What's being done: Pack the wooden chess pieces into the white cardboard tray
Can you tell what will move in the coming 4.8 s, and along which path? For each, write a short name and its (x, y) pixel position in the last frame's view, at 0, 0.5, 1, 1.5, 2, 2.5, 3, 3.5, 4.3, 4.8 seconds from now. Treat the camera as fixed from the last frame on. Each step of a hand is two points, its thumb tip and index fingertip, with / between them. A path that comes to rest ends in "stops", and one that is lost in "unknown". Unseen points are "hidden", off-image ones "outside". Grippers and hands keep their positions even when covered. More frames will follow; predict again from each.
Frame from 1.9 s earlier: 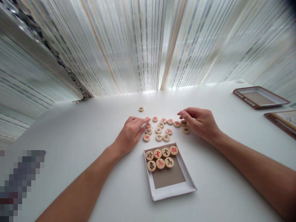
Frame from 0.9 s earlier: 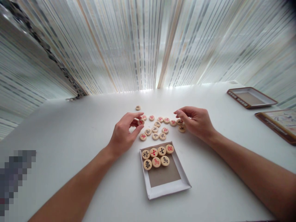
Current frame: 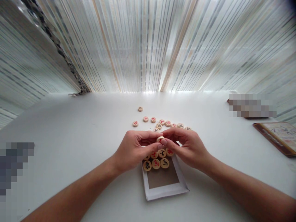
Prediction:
round wooden chess piece with red 車 character: (160, 140) (161, 138) (164, 140) (164, 139) (163, 137) (164, 137) (165, 142) (164, 140) (167, 145) (166, 144)
left hand: (165, 147)/(168, 136) (164, 139)/(167, 135) (165, 142)/(168, 137) (165, 142)/(168, 136) (167, 142)/(167, 131) (169, 146)/(169, 132) (167, 152)/(175, 139) (168, 146)/(168, 134) (166, 152)/(175, 140) (172, 152)/(172, 139)
right hand: (159, 143)/(158, 141) (161, 141)/(162, 144) (160, 146)/(158, 141) (161, 143)/(160, 142) (164, 139)/(162, 136) (162, 152)/(162, 137) (160, 149)/(167, 149) (164, 142)/(159, 141) (162, 157)/(168, 150) (163, 149)/(167, 152)

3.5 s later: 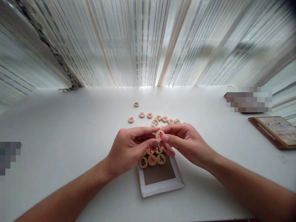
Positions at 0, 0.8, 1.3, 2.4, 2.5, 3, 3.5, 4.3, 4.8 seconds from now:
round wooden chess piece with red 車 character: (160, 136) (163, 142) (162, 141) (161, 134) (161, 134) (160, 133) (160, 132) (160, 132) (160, 134)
left hand: (164, 143)/(164, 130) (162, 148)/(171, 136) (168, 149)/(168, 135) (161, 140)/(162, 130) (160, 139)/(160, 131) (159, 138)/(159, 130) (162, 140)/(161, 128) (159, 135)/(161, 130) (163, 143)/(165, 128)
right hand: (160, 139)/(155, 137) (157, 153)/(164, 147) (158, 146)/(163, 148) (161, 136)/(158, 136) (162, 137)/(157, 134) (163, 136)/(158, 130) (162, 132)/(157, 129) (161, 136)/(158, 136) (158, 142)/(159, 140)

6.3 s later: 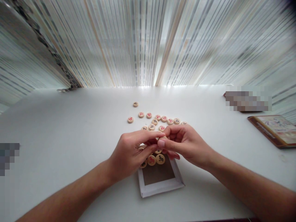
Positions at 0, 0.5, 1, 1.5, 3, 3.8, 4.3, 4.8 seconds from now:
round wooden chess piece with red 車 character: (161, 141) (158, 135) (159, 139) (170, 141) (170, 160) stops
left hand: (159, 145)/(168, 137) (159, 141)/(159, 132) (155, 142)/(159, 143) (148, 136)/(156, 139) (148, 136)/(157, 140) (140, 128)/(148, 130) (126, 115)/(129, 114) (129, 118)/(133, 117)
right hand: (155, 151)/(164, 147) (157, 143)/(155, 140) (157, 145)/(154, 139) (170, 146)/(169, 144) (176, 163)/(178, 172) (171, 158)/(172, 164) (171, 122)/(175, 129) (170, 123)/(172, 129)

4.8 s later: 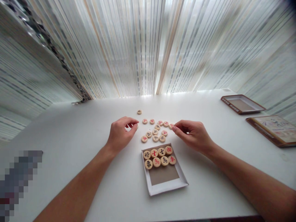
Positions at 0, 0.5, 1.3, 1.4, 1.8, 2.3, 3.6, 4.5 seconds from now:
round wooden chess piece with red 車 character: (144, 139) (144, 139) (144, 132) (144, 131) (153, 133) (164, 141) (166, 144) (167, 142)
left hand: (135, 124)/(138, 124) (144, 134)/(143, 131) (149, 134)/(144, 131) (149, 132)/(146, 127) (158, 133)/(154, 129) (168, 142)/(166, 140) (169, 144)/(168, 139) (172, 150)/(170, 137)
right hand: (172, 128)/(174, 133) (173, 128)/(175, 133) (173, 129)/(175, 134) (172, 129)/(175, 134) (170, 131)/(171, 135) (164, 142)/(164, 147) (165, 149)/(163, 146) (164, 154)/(165, 144)

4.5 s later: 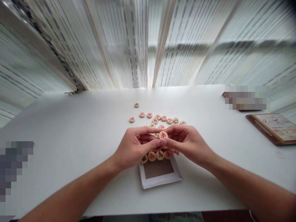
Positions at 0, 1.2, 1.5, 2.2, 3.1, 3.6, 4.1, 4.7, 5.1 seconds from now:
round wooden chess piece with red 車 character: (163, 136) (166, 140) (166, 142) (162, 136) (162, 134) (162, 138) (165, 142) stops
left hand: (167, 145)/(166, 131) (167, 144)/(170, 135) (167, 147)/(173, 137) (161, 140)/(161, 135) (163, 140)/(163, 132) (164, 147)/(166, 131) (168, 151)/(172, 142) (167, 149)/(168, 138) (168, 151)/(169, 138)
right hand: (159, 148)/(160, 139) (160, 152)/(164, 144) (161, 151)/(167, 148) (163, 139)/(157, 135) (161, 144)/(159, 131) (161, 143)/(163, 146) (160, 148)/(168, 150) (161, 152)/(161, 145) (162, 153)/(164, 148)

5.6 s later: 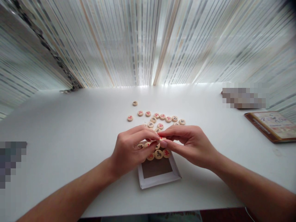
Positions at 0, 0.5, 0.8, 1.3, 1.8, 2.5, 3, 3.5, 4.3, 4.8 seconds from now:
round wooden chess piece with red 車 character: (161, 139) (167, 140) (169, 151) (168, 153) (167, 153) (168, 156) stops
left hand: (158, 141)/(160, 143) (150, 134)/(155, 136) (149, 133)/(155, 136) (150, 133)/(154, 135) (137, 119)/(140, 118) (131, 118)/(132, 114) (132, 121)/(135, 117) (132, 121)/(135, 115) (132, 120)/(133, 113) (132, 120)/(135, 115)
right hand: (158, 147)/(154, 138) (167, 144)/(164, 140) (171, 154)/(169, 154) (174, 158)/(170, 160) (168, 148)/(167, 148) (176, 114)/(176, 114) unknown

